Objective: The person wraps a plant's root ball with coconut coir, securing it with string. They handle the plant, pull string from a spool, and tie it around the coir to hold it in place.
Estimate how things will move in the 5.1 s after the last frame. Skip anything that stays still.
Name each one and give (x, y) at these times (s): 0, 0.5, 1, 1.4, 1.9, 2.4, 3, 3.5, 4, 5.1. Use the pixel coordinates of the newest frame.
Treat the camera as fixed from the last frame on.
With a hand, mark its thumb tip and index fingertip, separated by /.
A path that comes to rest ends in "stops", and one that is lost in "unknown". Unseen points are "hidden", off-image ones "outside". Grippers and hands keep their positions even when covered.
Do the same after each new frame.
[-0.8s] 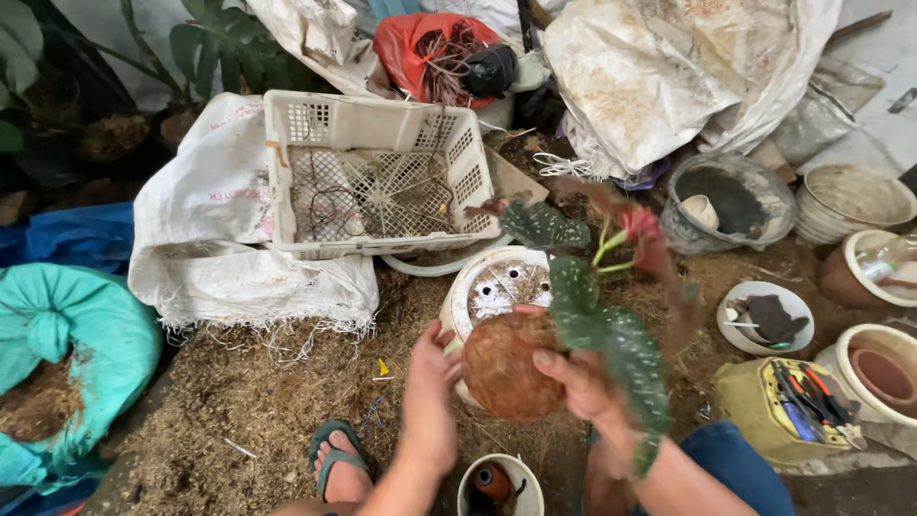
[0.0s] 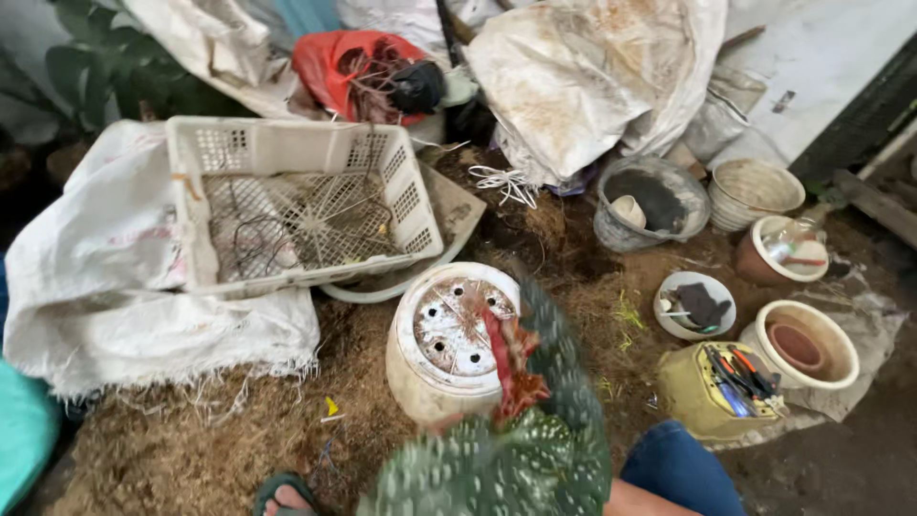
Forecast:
spotted begonia with coir-wrapped root ball: (509, 473) (469, 465) (479, 500) (476, 488) (472, 488) (469, 475) (465, 438) (461, 392) (453, 425) (481, 411)
left hand: (446, 361)/(483, 355) (439, 391)/(470, 379) (397, 430)/(425, 409) (443, 438)/(464, 411) (459, 437)/(457, 421) (432, 422)/(422, 405) (441, 417)/(435, 390) (453, 415)/(399, 369) (420, 400)/(425, 374) (477, 440)/(440, 391)
right hand: (483, 449)/(473, 417) (477, 441)/(462, 424) (473, 473)/(452, 447) (464, 440)/(452, 425) (462, 457)/(462, 420) (460, 444)/(449, 419) (481, 393)/(467, 368) (491, 350)/(475, 353) (477, 401)/(470, 365) (505, 355)/(493, 342)

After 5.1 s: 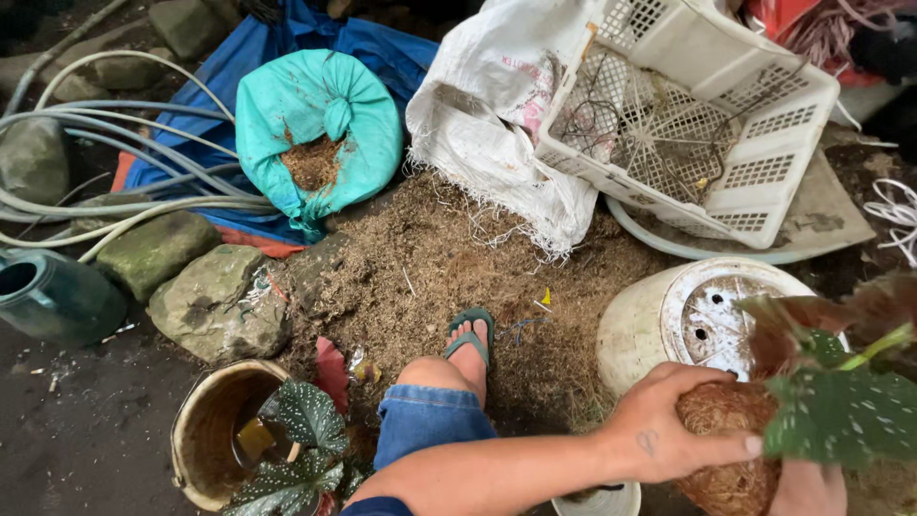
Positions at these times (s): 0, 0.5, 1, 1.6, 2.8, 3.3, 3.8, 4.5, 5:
spotted begonia with coir-wrapped root ball: (734, 434) (750, 437) (728, 427) (700, 422) (702, 431) (715, 422) (712, 424) (774, 420) (749, 459)
left hand: (753, 456)/(719, 384) (763, 502)/(721, 384) (741, 450)/(713, 358) (670, 356)/(685, 361) (655, 324)/(651, 321) (660, 341)/(696, 359) (703, 354)/(686, 345) (793, 483)/(755, 356) (713, 465)/(710, 376)
right hand: (796, 413)/(780, 390) (779, 414)/(746, 389) (821, 415)/(770, 389) (777, 406)/(720, 388) (687, 434)/(728, 385) (715, 432)/(739, 372) (686, 420)/(731, 378) (824, 404)/(782, 369) (730, 420)/(735, 383)

